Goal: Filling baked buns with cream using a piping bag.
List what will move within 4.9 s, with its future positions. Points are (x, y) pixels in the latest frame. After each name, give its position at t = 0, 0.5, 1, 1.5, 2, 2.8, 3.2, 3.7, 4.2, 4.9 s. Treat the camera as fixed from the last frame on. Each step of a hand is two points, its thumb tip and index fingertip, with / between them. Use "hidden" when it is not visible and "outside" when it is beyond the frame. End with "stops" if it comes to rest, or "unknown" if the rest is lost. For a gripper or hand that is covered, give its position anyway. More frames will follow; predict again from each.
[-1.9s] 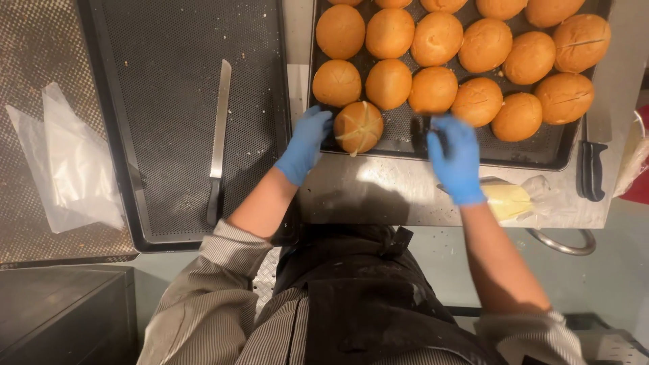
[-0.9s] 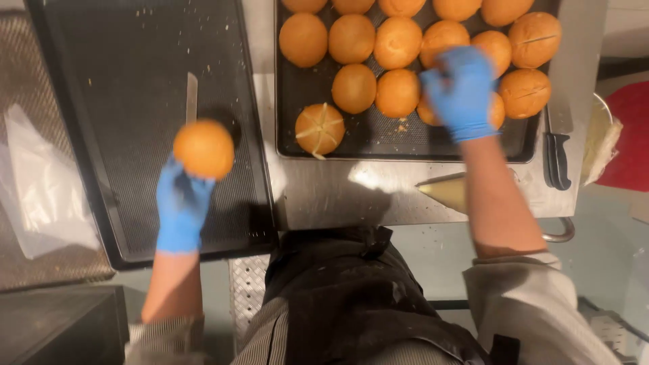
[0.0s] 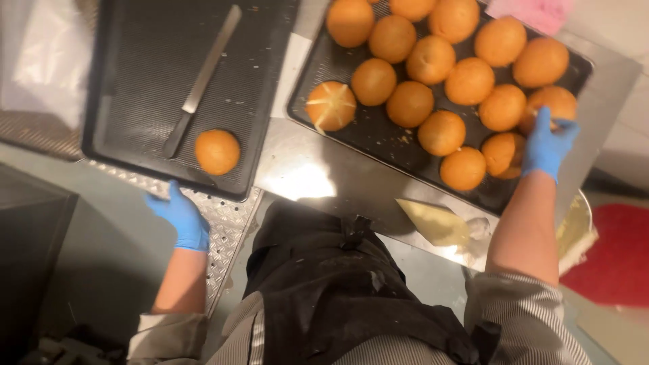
large scored golden bun: (504, 154) (504, 154) (454, 116) (239, 109) (235, 92) stops
large oval golden bun: (550, 107) (550, 110) (550, 110) (550, 110) (550, 110) (550, 110) (550, 110) (550, 110) (552, 107) (272, 130)
plain golden bun: (462, 168) (462, 168) (462, 168) (462, 168) (462, 168) (462, 168) (462, 168) (451, 175) (493, 181) (493, 181)
long serrated bread knife: (202, 83) (202, 83) (202, 85) (180, 67) (126, 59) (118, 31) stops
black-handled chef's knife: (550, 194) (550, 194) (550, 194) (550, 194) (544, 196) (281, 75) (234, 7) outside stops
black perforated baking tray: (188, 76) (188, 76) (188, 76) (188, 76) (188, 76) (204, 56) (208, 49) (192, 35) stops
left hand: (182, 181)/(166, 177) (204, 185)/(209, 182) (182, 166)/(175, 161) (168, 136)/(157, 129) (136, 126)/(121, 119) (144, 166)/(156, 163) (143, 152)/(143, 148) (116, 132)/(118, 125) (378, 147)/(383, 101) (269, 143)/(250, 109)
right hand: (549, 107)/(559, 120) (526, 117)/(573, 116) (475, 97)/(471, 89) (249, 85)/(262, 69) (525, 212)/(535, 214) (305, 152)/(314, 145) (248, 65)/(256, 44) (461, 123)/(480, 119) (521, 131)/(581, 89) (293, 148)/(290, 89)

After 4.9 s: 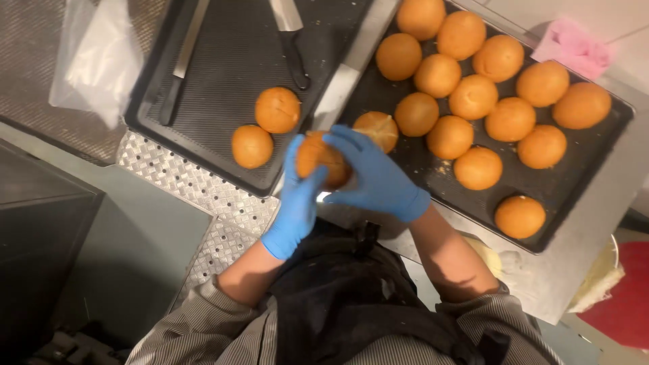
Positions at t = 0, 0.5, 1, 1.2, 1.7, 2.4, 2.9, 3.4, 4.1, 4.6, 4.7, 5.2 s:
large oval golden bun: (322, 159) (194, 123) (210, 113) stops
round scored golden bun: (417, 114) (411, 157) (404, 157) (407, 160) (391, 212) (391, 211) (401, 214) (407, 218) (408, 222) (407, 218) (407, 218) (409, 223)
round scored golden bun: (450, 137) (449, 174) (461, 168) stops
plain golden bun: (478, 168) (502, 180) stops
piping bag of cream: (489, 260) (489, 260) (489, 260) (489, 260) (489, 260) (486, 260) (497, 246) (479, 239) (465, 247) (459, 241) stops
left hand: (320, 172)/(301, 138) (181, 118)/(172, 105) (185, 96)/(179, 87) (207, 105)/(184, 75) (389, 217)/(390, 193) (374, 233)/(380, 215) (385, 232)/(394, 218) (392, 238)/(401, 221) (382, 225)/(383, 216) (383, 222)/(381, 214) (382, 222)/(381, 213) (382, 220)/(404, 215)
right hand: (344, 179)/(348, 127) (417, 148)/(421, 138) (409, 157)/(423, 140) (409, 158)/(421, 151) (439, 238)/(435, 226) (526, 272)/(513, 253) (546, 248)/(535, 245) (527, 234)/(510, 236) (494, 243)/(481, 245) (488, 237)/(481, 236) (487, 235)/(480, 234) (483, 233)/(487, 229)

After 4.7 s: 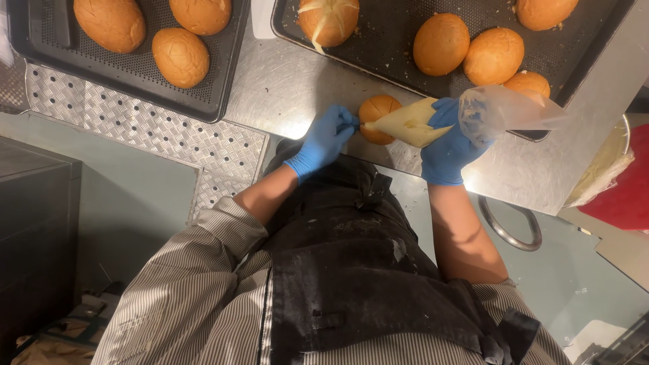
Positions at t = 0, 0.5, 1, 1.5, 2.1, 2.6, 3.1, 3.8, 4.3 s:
round scored golden bun: (380, 120) (380, 121) (381, 120) (385, 120) (385, 123) (387, 126) (389, 124) (398, 123) (401, 122)
piping bag of cream: (431, 122) (429, 122) (426, 119) (432, 119) (427, 121) (430, 123) (430, 122) (435, 126) (444, 125)
left hand: (351, 128)/(349, 118) (347, 123)/(371, 111) (341, 136)/(354, 120) (347, 126)/(375, 113) (349, 124)/(375, 99) (354, 139)/(372, 129) (361, 118)/(391, 98) (365, 130)/(382, 108) (367, 129)/(386, 119)
right hand: (467, 109)/(460, 110) (463, 110)/(469, 103) (465, 110)/(461, 107) (478, 109)/(474, 100) (466, 104)/(464, 102) (465, 109)/(468, 104) (464, 104)/(467, 99) (468, 110)/(475, 104) (478, 113)/(482, 109)

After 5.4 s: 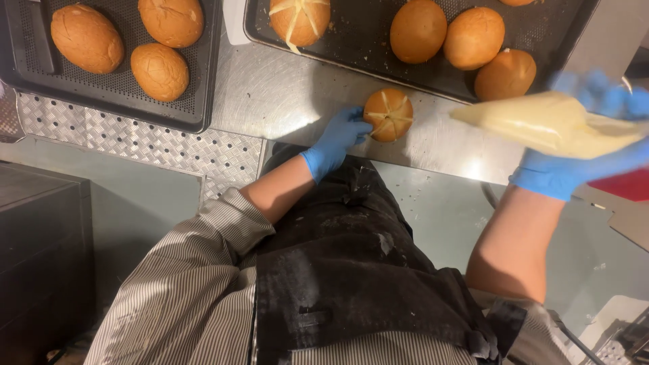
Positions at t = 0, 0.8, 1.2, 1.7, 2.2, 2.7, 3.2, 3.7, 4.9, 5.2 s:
round scored golden bun: (387, 114) (392, 116) (393, 116) outside outside outside stops
piping bag of cream: (548, 125) (458, 123) (503, 132) (527, 183) (516, 212) (528, 216) (551, 202) (562, 201) (554, 197) (554, 199)
black baking tray with shiny rim: (418, 10) (418, 10) (418, 10) (418, 10) (418, 10) (418, 10) (418, 10) (418, 10) outside outside
left hand: (368, 127)/(370, 113) (371, 128)/(373, 113) (381, 127)/(382, 114) (369, 15)/outside (351, 14)/(377, 27) (420, 63)/(426, 32) (316, 39)/outside (302, 34)/outside (304, 54)/(289, 11) (300, 41)/(295, 17)
right hand: outside/(617, 117) (518, 114)/(488, 124) (599, 132)/(556, 133) (586, 206)/(545, 183) (577, 240)/(548, 210) (587, 247)/(560, 215) (618, 225)/(585, 193) (635, 228)/(598, 190) (621, 228)/(592, 181) (626, 229)/(597, 179)

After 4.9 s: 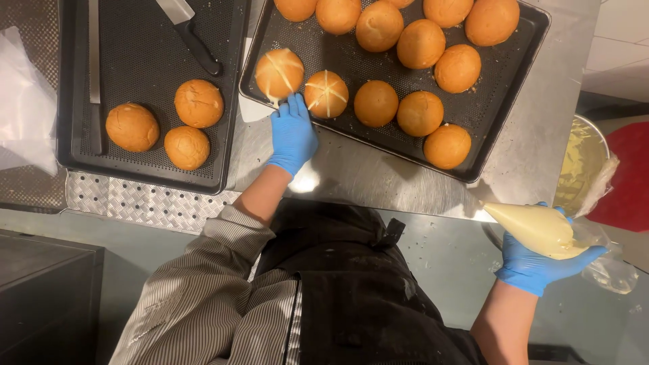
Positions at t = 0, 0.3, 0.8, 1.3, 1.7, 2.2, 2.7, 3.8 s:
round scored golden bun: (375, 103) (375, 103) (375, 103) (375, 103) (375, 103) (366, 167) (345, 176) (327, 166)
piping bag of cream: (542, 230) (542, 232) (550, 233) (546, 229) (548, 236) (515, 221) (451, 184) (381, 181)
black baking tray with shiny rim: (396, 56) (392, 56) (382, 76) stops
left hand: (308, 125)/(295, 96) (305, 116)/(300, 99) (293, 56)/(291, 50) (339, 84)/(340, 78) (382, 126)/(390, 71) (365, 186)/(359, 139) (342, 197)/(344, 171) (329, 194)/(330, 168)
right hand: (609, 254)/(570, 212) (612, 255)/(573, 210) (622, 256)/(579, 221) (616, 250)/(577, 214) (613, 256)/(578, 224) (579, 222)/(544, 209) (502, 176)/(470, 167) (397, 174)/(391, 169)

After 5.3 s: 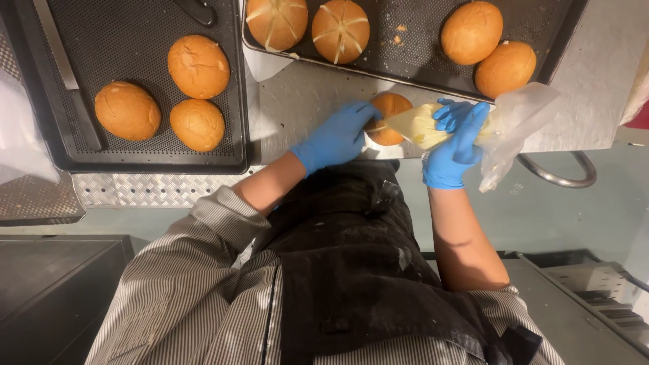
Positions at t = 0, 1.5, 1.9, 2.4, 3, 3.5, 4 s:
round scored golden bun: (388, 119) (383, 122) (379, 121) stops
piping bag of cream: (434, 124) (423, 126) (420, 123) (410, 123) stops
left hand: (360, 133)/(377, 118) (355, 135)/(375, 117) (351, 137)/(367, 123) (345, 155)/(351, 135) (346, 137)/(366, 121) (344, 130)/(362, 101) (344, 137)/(362, 124)
right hand: (481, 107)/(450, 121) (463, 107)/(438, 124) (465, 105)/(436, 120) (457, 102)/(432, 120) (454, 103)/(430, 121) (457, 97)/(434, 115) (453, 103)/(429, 119)

